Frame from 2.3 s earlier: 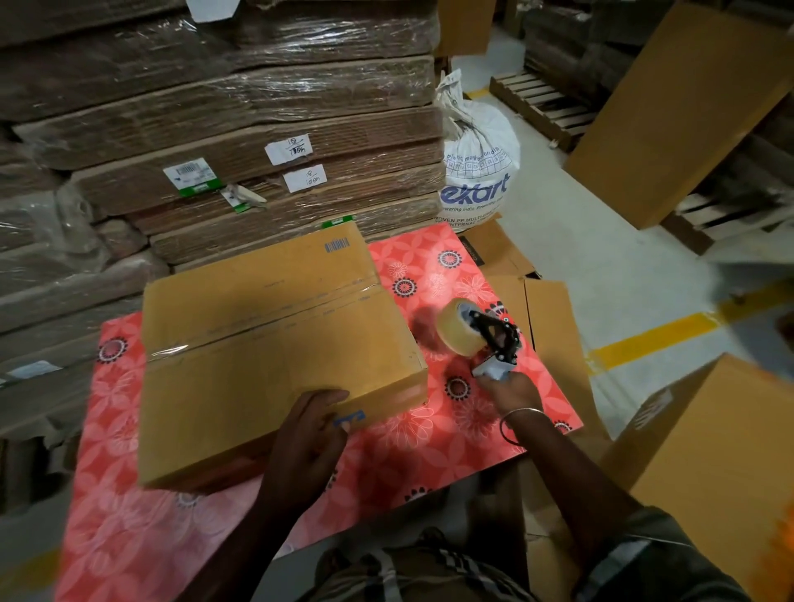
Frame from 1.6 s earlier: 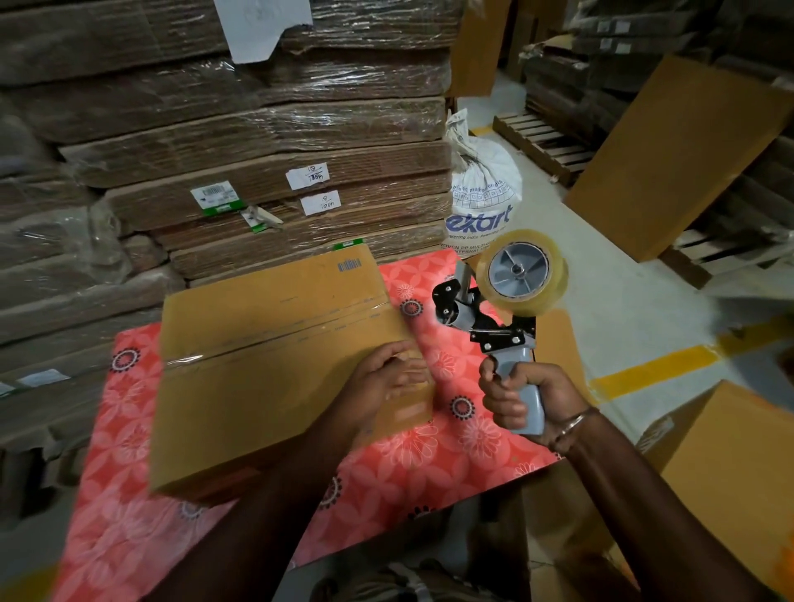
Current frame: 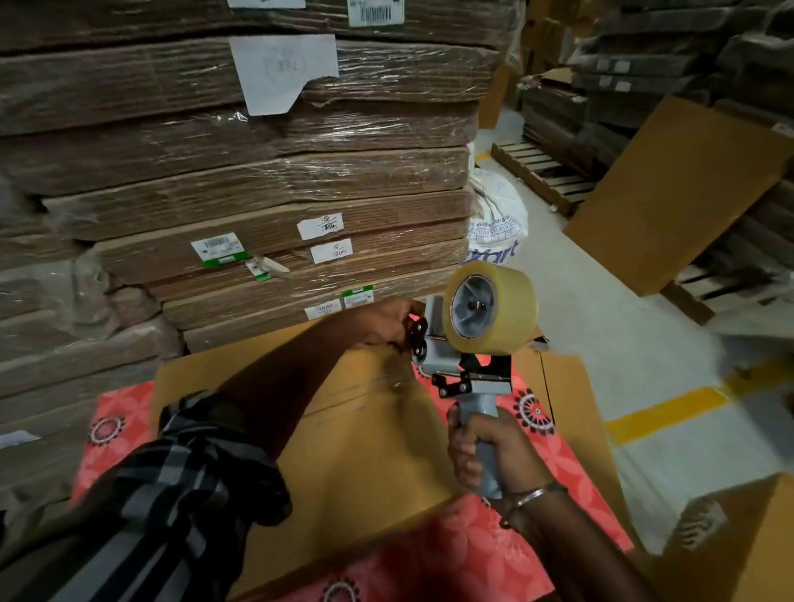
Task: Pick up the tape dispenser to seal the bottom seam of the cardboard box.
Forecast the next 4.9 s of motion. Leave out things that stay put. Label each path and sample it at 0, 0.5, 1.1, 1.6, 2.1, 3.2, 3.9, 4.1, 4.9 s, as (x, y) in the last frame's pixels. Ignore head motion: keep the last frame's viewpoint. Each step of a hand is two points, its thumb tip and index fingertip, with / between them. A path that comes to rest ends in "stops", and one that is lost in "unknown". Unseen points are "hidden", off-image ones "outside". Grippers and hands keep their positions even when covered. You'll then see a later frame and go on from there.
tape dispenser with gray handle: (478, 354) (413, 275) (392, 270) (394, 273) (400, 284) (420, 341) (443, 408) (453, 437) (473, 500)
right hand: (459, 444)/(451, 429) (403, 328)/(406, 322) (386, 314)/(391, 312) (390, 316)/(392, 313) (393, 330)/(396, 327) (416, 404)/(421, 402) (438, 489)/(440, 489) (450, 522)/(449, 517) outside

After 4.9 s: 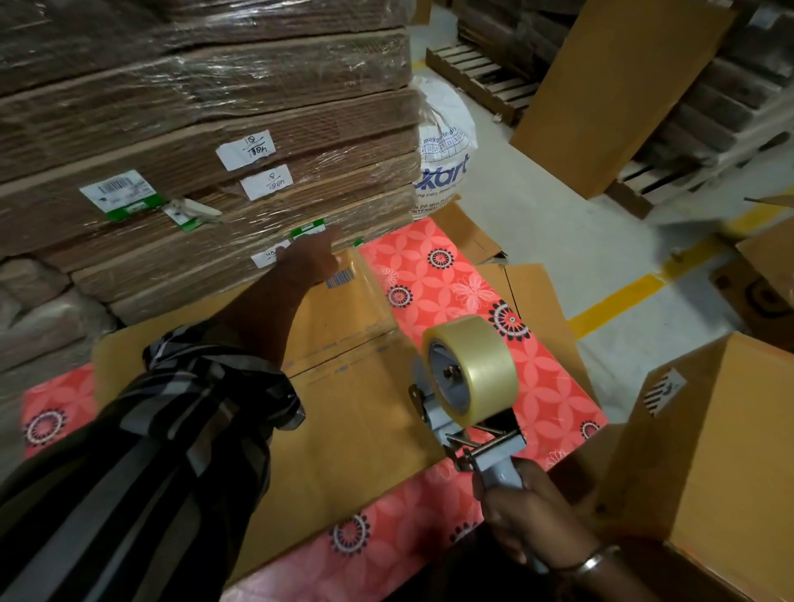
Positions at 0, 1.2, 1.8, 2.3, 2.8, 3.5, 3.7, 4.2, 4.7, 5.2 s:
tape dispenser with gray handle: (474, 415) (481, 416) (475, 421) (497, 443) (558, 540) (569, 547) (571, 506) (566, 510) (529, 482) (505, 460)
left hand: (340, 261)/(338, 230) (363, 274)/(361, 261) (404, 336)/(411, 330) (400, 329)/(408, 328) (402, 329)/(407, 325) (456, 479)/(467, 403) (457, 449)/(465, 376) (442, 406)/(455, 340) (448, 392)/(459, 349) (460, 373)/(457, 351)
right hand: (486, 511)/(493, 517) (490, 517)/(488, 514) (488, 520)/(486, 517) (510, 549)/(515, 554) outside/(545, 582) outside outside outside (564, 575)/(556, 566) (533, 539)/(540, 539)

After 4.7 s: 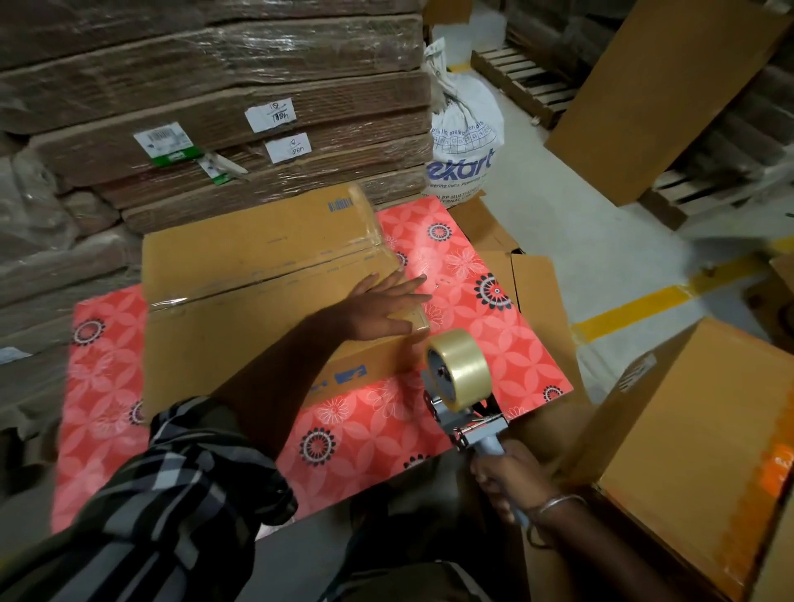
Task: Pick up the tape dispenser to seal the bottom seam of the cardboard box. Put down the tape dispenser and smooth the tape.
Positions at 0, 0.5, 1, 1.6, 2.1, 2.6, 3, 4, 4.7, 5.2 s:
tape dispenser with gray handle: (464, 402) (449, 385) (458, 398) (456, 398) (469, 419) (507, 420) (501, 347) (463, 321) (470, 318) (470, 318)
left hand: (412, 329)/(429, 295) (423, 312)/(427, 299) (421, 309)/(428, 300) (428, 316)/(428, 303) (435, 329)/(427, 302) (434, 334)/(428, 300) (434, 335)/(428, 297) (416, 344)/(411, 309) (398, 320)/(401, 289) (398, 319)/(402, 291)
right hand: (478, 476)/(477, 474) (462, 452)/(468, 452) (469, 450)/(479, 473) (468, 467)/(473, 472) (474, 475)/(492, 502) (507, 492)/(517, 500) (497, 404)/(503, 410) (470, 364)/(497, 354) (416, 345)/(416, 335) (415, 382)/(402, 366)

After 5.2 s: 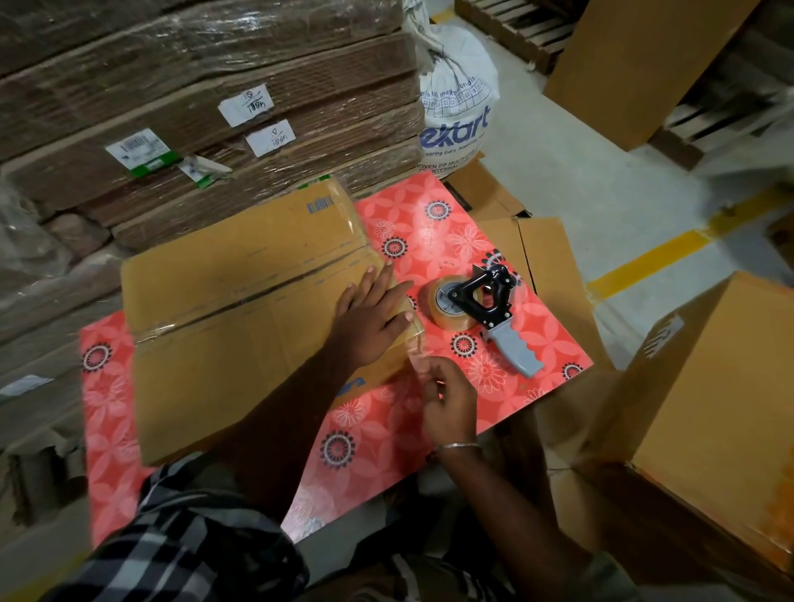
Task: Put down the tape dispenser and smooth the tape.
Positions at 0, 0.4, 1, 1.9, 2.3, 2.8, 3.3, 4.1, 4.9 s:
left hand: (408, 314)/(408, 283) (407, 314)/(408, 283) (406, 314)/(407, 283) (381, 302)/(381, 268) (350, 267)/(339, 242) (349, 269)/(338, 239) (335, 248)/(317, 217) (340, 248)/(321, 219) (318, 246)/(304, 217)
right hand: (432, 377)/(418, 363) (434, 365)/(416, 365) (402, 380)/(403, 341) (392, 309)/(396, 280) (366, 268)/(375, 258) (344, 236)/(350, 248) (315, 191)/(325, 180) (306, 170)/(313, 186) (320, 156)/(330, 162)

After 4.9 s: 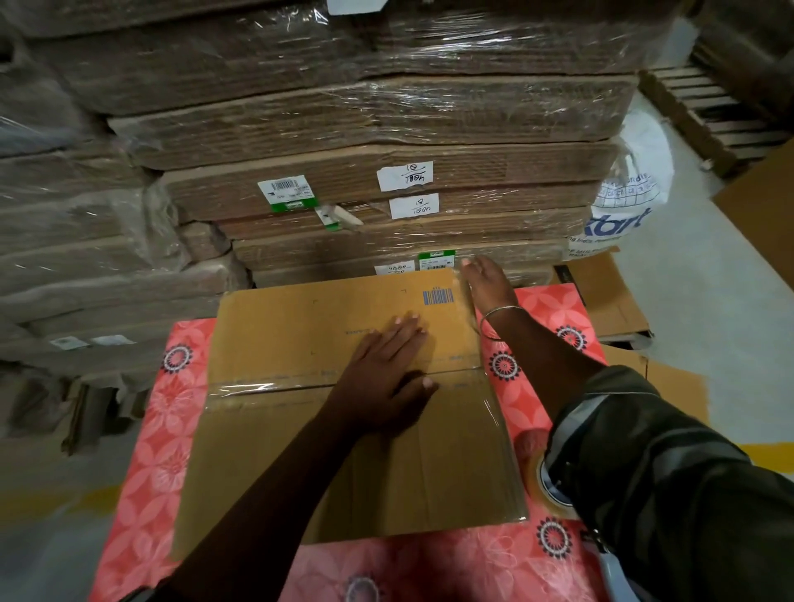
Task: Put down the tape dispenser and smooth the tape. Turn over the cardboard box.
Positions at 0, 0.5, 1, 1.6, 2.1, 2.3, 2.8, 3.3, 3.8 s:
closed brown cardboard box with barcode: (347, 400) (347, 400) (347, 400) (357, 402) (360, 413) (356, 426) (352, 434) stops
tape dispenser with gray handle: (564, 499) (564, 499) (564, 499) (564, 499) (564, 499) (564, 499) (564, 499) (610, 527) (629, 530)
left hand: (427, 376)/(422, 328) (364, 391)/(353, 349) (340, 393)/(321, 346) (221, 450)/(225, 462) (229, 464)/(229, 458) (229, 467)/(226, 468) (366, 539)/(372, 486) outside/(461, 576) outside
right hand: (463, 259)/(468, 259) (454, 245)/(449, 258) (457, 261)/(458, 261) (466, 453)/(486, 439) (480, 465)/(491, 458) (482, 481)/(495, 467) outside/(643, 589) (594, 560)/(630, 564) (622, 567)/(655, 568)

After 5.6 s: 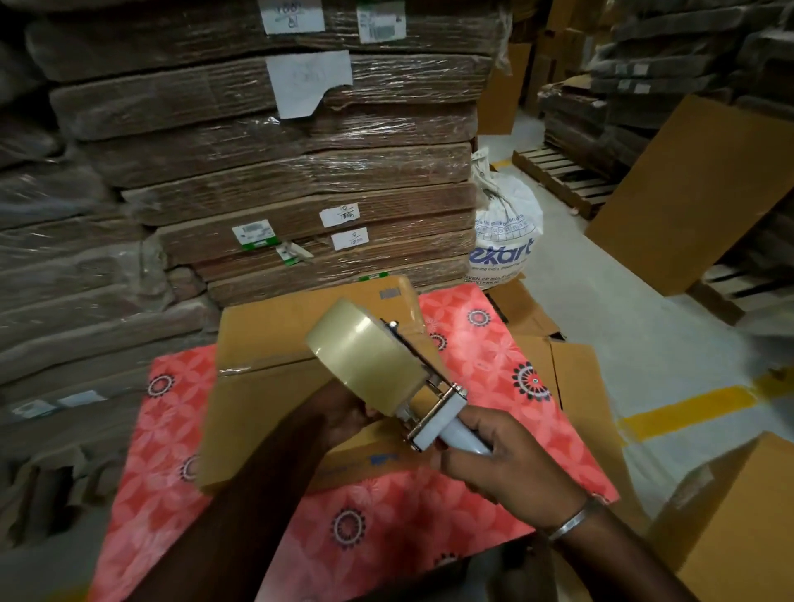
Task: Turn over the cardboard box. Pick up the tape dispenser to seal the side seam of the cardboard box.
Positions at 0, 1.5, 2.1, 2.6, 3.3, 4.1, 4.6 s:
tape dispenser with gray handle: (395, 379) (227, 373) (206, 376) (192, 339) (208, 292) (192, 312) (209, 329)
left hand: (376, 379)/(381, 370) (214, 405)/(265, 398) (223, 401)/(240, 395) (196, 356)/(197, 350) (216, 301)/(213, 298) (225, 312)/(229, 310) (237, 301)/(232, 303)
right hand: (433, 459)/(423, 444) (212, 470)/(219, 470) (177, 471)/(190, 469) (160, 405)/(171, 404) (178, 348)/(187, 350) (155, 363)/(168, 374) (178, 377)/(185, 391)

